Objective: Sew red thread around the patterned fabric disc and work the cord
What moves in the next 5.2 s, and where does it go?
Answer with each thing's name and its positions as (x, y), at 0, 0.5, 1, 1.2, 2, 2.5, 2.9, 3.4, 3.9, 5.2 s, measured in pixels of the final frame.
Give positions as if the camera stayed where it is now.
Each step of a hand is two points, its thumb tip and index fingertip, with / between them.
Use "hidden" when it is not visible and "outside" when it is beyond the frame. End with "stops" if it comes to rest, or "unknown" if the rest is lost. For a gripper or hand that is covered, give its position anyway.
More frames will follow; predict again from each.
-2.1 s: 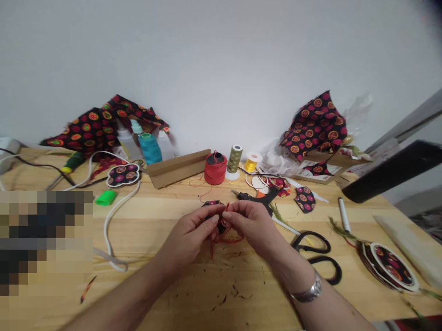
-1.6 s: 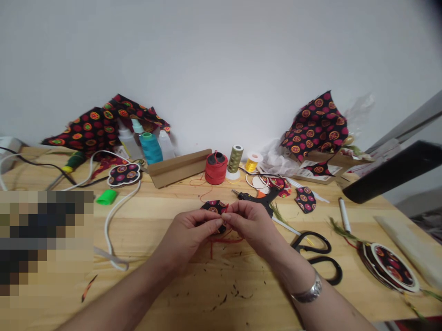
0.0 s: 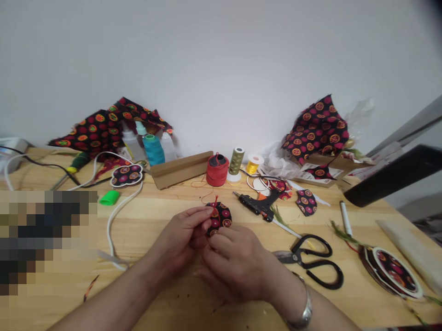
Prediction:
red cord: (209, 230) (217, 233) (225, 230) (222, 222) (224, 227) (224, 227) (225, 226) (223, 226) (227, 227) (231, 229)
left hand: (216, 211)/(213, 216) (224, 219)/(225, 224) (226, 226)/(230, 226) (222, 217)/(222, 221) (225, 220)/(229, 225) (225, 221)/(227, 225) (223, 222)/(225, 227) (220, 219)/(223, 223) (227, 228)/(233, 232) unknown
right hand: (204, 268)/(209, 265) (222, 212)/(224, 214) (224, 210)/(225, 218) (229, 207)/(226, 214) (220, 214)/(221, 220) (221, 217)/(225, 222) (225, 212)/(228, 218) (228, 213)/(229, 218) (227, 211)/(230, 218) (230, 210)/(232, 215)

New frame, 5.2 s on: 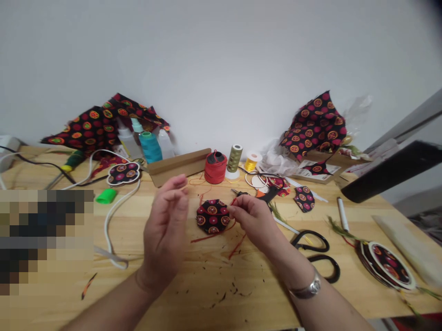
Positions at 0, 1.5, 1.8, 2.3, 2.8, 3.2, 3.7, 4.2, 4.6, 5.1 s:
red cord: (229, 225) (225, 221) (222, 216) (218, 215) (208, 223) (219, 213) (212, 222) (222, 225) (224, 227) (224, 228)
right hand: (228, 207)/(230, 212) (221, 214)/(222, 218) (227, 206)/(222, 218) (221, 216)/(220, 224) (211, 248)/(213, 253) (227, 205)/(224, 210) (234, 204)/(230, 216) (220, 210)/(223, 214) stops

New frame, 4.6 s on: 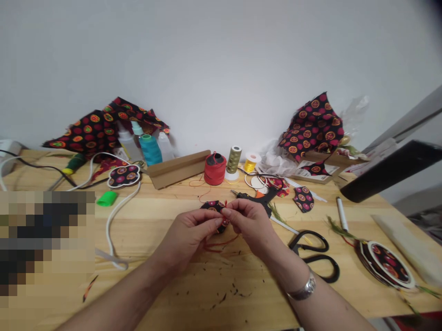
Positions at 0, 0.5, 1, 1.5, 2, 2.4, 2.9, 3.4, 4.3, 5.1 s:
red cord: (224, 228) (224, 229) (223, 229) (224, 228) (225, 228) (227, 228) (229, 225) (228, 236) (232, 235) (233, 235)
left hand: (224, 220)/(228, 218) (224, 219)/(228, 217) (222, 217)/(224, 221) (221, 216)/(222, 222) (222, 220)/(224, 225) (226, 225)/(230, 226) (203, 206)/(211, 216) (215, 209)/(223, 204) (223, 221)/(226, 220) (222, 219)/(223, 224)
right hand: (222, 210)/(225, 215) (222, 211)/(226, 215) (219, 214)/(223, 217) (224, 211)/(225, 218) (229, 209)/(226, 215) (226, 207)/(228, 215) (233, 211)/(237, 218) (222, 221)/(228, 227) (222, 216)/(223, 220) (220, 217)/(222, 219)

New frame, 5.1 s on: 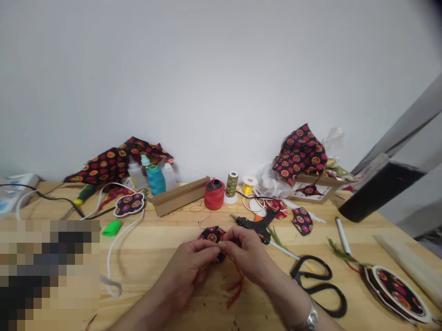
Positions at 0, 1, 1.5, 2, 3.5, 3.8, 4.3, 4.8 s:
red cord: (233, 263) (230, 260) (216, 242) (206, 256) (227, 247) (227, 248) (227, 249) (228, 245)
left hand: (222, 247)/(224, 252) (223, 241)/(223, 247) (218, 233)/(217, 235) (213, 229)/(208, 237) (227, 242)/(230, 242) (226, 241)/(228, 243) (225, 240)/(226, 245) (224, 238)/(227, 238)
right hand: (220, 244)/(222, 247) (221, 236)/(222, 243) (225, 239)/(224, 248) (208, 308)/(209, 310) (225, 232)/(226, 239) (223, 234)/(225, 242) (222, 238)/(225, 242) (227, 234)/(228, 242)

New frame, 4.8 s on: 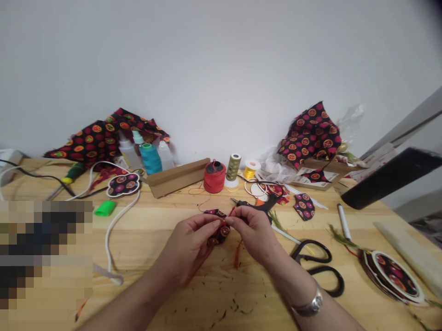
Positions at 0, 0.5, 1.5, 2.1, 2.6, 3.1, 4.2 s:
red cord: (228, 228) (231, 231) (231, 235) (229, 235) (228, 235) (228, 237) (210, 231)
left hand: (224, 221)/(228, 221) (230, 233)/(232, 238) (195, 209)/(194, 202) (225, 226)/(230, 219) (225, 228)/(228, 231) (226, 231)/(226, 235) (215, 218)/(217, 220)
right hand: (227, 218)/(228, 225) (231, 216)/(229, 222) (228, 215)/(234, 224) (226, 222)/(227, 227) (225, 224)/(229, 228) (224, 228)/(228, 231) (217, 242)/(212, 243)

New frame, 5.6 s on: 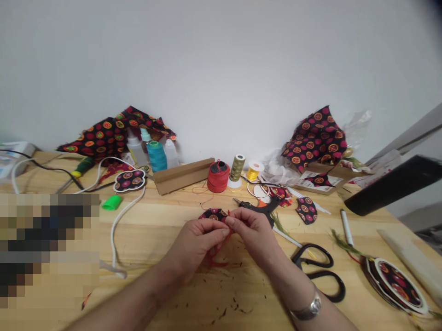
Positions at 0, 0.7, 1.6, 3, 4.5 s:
red cord: (221, 241) (219, 230) (225, 227) (227, 229) (279, 267)
left hand: (232, 230)/(232, 236) (223, 218)/(224, 221) (225, 220)/(227, 227) (225, 221)/(228, 227) (229, 241)/(226, 255)
right hand: (226, 217)/(228, 225) (223, 228)/(222, 232) (228, 213)/(219, 225) (231, 215)/(230, 221) (286, 255)/(282, 262)

